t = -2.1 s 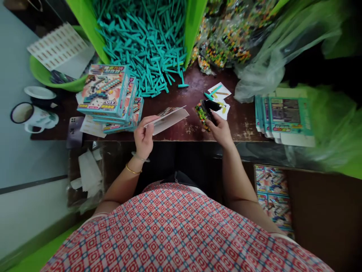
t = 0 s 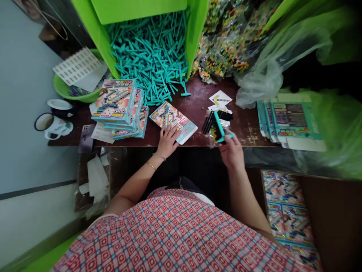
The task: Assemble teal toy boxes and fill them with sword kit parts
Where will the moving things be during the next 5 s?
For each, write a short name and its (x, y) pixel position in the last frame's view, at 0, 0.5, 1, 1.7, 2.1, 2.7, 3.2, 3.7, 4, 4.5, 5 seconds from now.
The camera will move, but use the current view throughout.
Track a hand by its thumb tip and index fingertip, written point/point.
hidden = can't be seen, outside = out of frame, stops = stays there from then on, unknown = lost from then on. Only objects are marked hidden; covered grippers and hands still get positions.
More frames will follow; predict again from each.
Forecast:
teal printed toy box: (173, 122) (182, 134) (176, 126) (184, 161) (172, 160) (178, 128) (168, 131) (167, 131) (169, 126) (174, 123) (174, 124)
black grid plate with bag of colored beads: (215, 125) (235, 135) (210, 128) (187, 144) (183, 138) (178, 131) hidden hidden hidden hidden hidden
teal T-shaped plastic tool: (220, 128) (241, 142) (217, 138) (186, 140) hidden hidden hidden hidden hidden hidden hidden
left hand: (182, 141)/(183, 132) (171, 142)/(178, 137) (165, 126)/(170, 130) (170, 129)/(175, 136) (162, 132)/(162, 142) (169, 127)/(170, 123) (169, 125)/(168, 113) (154, 134)/(162, 126) (160, 133)/(163, 127) (165, 135)/(159, 121) (172, 137)/(165, 129)
right hand: (224, 135)/(221, 130) (244, 150)/(247, 141) (223, 146)/(219, 130) (181, 148)/(176, 136) (174, 161)/(169, 154) (197, 117)/(184, 110) (177, 130)/(166, 120) (176, 125)/(166, 121) (177, 126)/(169, 119) (170, 128)/(164, 126) (176, 130)/(167, 126)

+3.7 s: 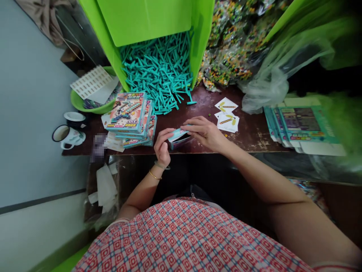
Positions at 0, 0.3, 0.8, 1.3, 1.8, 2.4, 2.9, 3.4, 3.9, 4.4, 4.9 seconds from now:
teal printed toy box: (180, 139) (180, 134) (185, 131) (185, 132) (127, 103) (121, 105) stops
teal printed toy box: (307, 125) (307, 125) (307, 125) (307, 125) (319, 123) (320, 117) outside (195, 105) (195, 115) (196, 128) (181, 154)
left hand: (167, 142)/(174, 134) (173, 141)/(174, 135) (177, 142)/(170, 129) (182, 144)/(175, 136) (136, 124)/(124, 104) (185, 148)/(187, 143) (199, 160)/(200, 150) (180, 139)/(177, 131) (184, 117)/(178, 107) (184, 144)/(181, 135) (175, 146)/(159, 133)
right hand: (188, 133)/(178, 129) (189, 134)/(180, 127) (182, 136)/(176, 134) (188, 138)/(179, 134) (282, 123)/(295, 117) (309, 133)/(306, 131) (335, 133)/(333, 127) (193, 138)/(195, 129) (193, 149)/(189, 144) (210, 133)/(213, 122) (192, 158)/(189, 149)

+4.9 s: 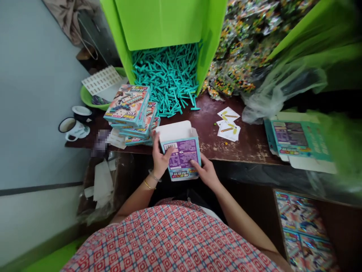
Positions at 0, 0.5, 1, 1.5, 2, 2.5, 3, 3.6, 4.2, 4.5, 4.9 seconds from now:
teal printed toy box: (181, 154) (185, 167) (185, 169) (184, 170) (192, 133) (184, 130) (193, 131) (182, 132) (182, 127) (183, 126) (183, 130)
white instruction card: (228, 114) (228, 114) (228, 114) (228, 114) (228, 114) (231, 111) (242, 113) (187, 128) hidden hidden hidden
left hand: (176, 147)/(161, 133) (175, 149)/(175, 138) (177, 147)/(182, 141) (181, 155)/(182, 153) (175, 134)/(174, 126) (197, 152)/(195, 140) (181, 134)/(184, 133) (172, 133)/(175, 133) (172, 134)/(176, 133) (175, 134)/(179, 132) (172, 137)/(176, 135)
right hand: (191, 159)/(189, 151) (200, 151)/(196, 154) (191, 151)/(186, 148) (193, 160)/(187, 151) (188, 142)/(188, 130) (224, 114)/(224, 112) (237, 112)/(233, 111) (192, 127)/(188, 120) (209, 101)/(209, 96) (212, 109)/(209, 108) (201, 109)/(199, 106)

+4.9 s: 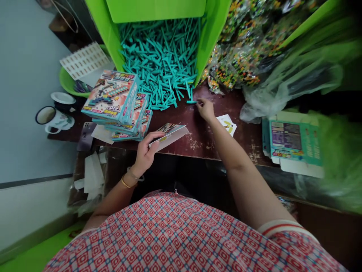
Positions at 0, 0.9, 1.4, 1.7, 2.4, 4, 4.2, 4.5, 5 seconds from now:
teal printed toy box: (170, 135) (171, 129) (171, 128) (173, 128) (168, 124) (177, 124) (176, 126) (172, 126) (175, 129)
teal T-shaped plastic tool: (192, 98) (190, 84) (187, 118) (187, 118) (187, 118) (187, 118) (187, 118) (187, 118) (195, 122)
clear bag of colored beads: hidden hidden hidden hidden (234, 99) (193, 129) (189, 126) (188, 133) (168, 135)
black grid plate: hidden hidden hidden hidden hidden hidden (287, 108) (188, 124) (170, 131)
small pale green packet: hidden hidden (213, 89) (213, 89) (201, 108) hidden hidden hidden hidden
left hand: (159, 140)/(165, 136) (162, 139)/(167, 135) (165, 140)/(170, 135) (167, 139)/(171, 134) (160, 124)/(165, 122) (187, 126)/(185, 125) (182, 119)/(187, 122) (189, 128)/(186, 123) (169, 129)/(169, 125)
right hand: (197, 104)/(195, 100) (186, 88)/(185, 89) unknown

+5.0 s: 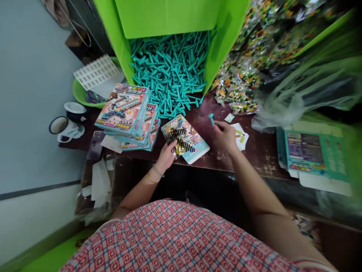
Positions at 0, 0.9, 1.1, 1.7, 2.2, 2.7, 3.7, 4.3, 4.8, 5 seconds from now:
teal printed toy box: (186, 139) (188, 140) (193, 147) (193, 148) (194, 148) (191, 151) (187, 156) (192, 151) (99, 71) (102, 103)
teal T-shaped plastic tool: (205, 131) (230, 144) (249, 161) hidden hidden hidden hidden hidden hidden hidden
clear bag of colored beads: (179, 145) (228, 147) (236, 148) hidden hidden hidden hidden hidden hidden hidden
black grid plate: (180, 141) (234, 141) (256, 151) hidden hidden hidden hidden hidden hidden hidden
left hand: (179, 139)/(179, 135) (194, 161)/(194, 152) (185, 146)/(183, 148) unknown

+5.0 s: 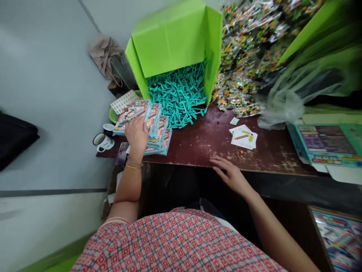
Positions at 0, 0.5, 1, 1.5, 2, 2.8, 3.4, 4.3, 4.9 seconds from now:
teal printed toy box: (331, 145) (331, 145) (257, 145) (197, 145) (196, 167) (191, 174) (194, 179) (206, 147) (197, 137)
left hand: (147, 122)/(148, 116) (145, 134)/(144, 123) (145, 133)/(147, 122) (200, 157)/(193, 147) (185, 155)/(172, 142) (179, 155)/(179, 143) (181, 160)/(184, 147) unknown
right hand: (214, 167)/(209, 161) (239, 154)/(234, 148) unknown

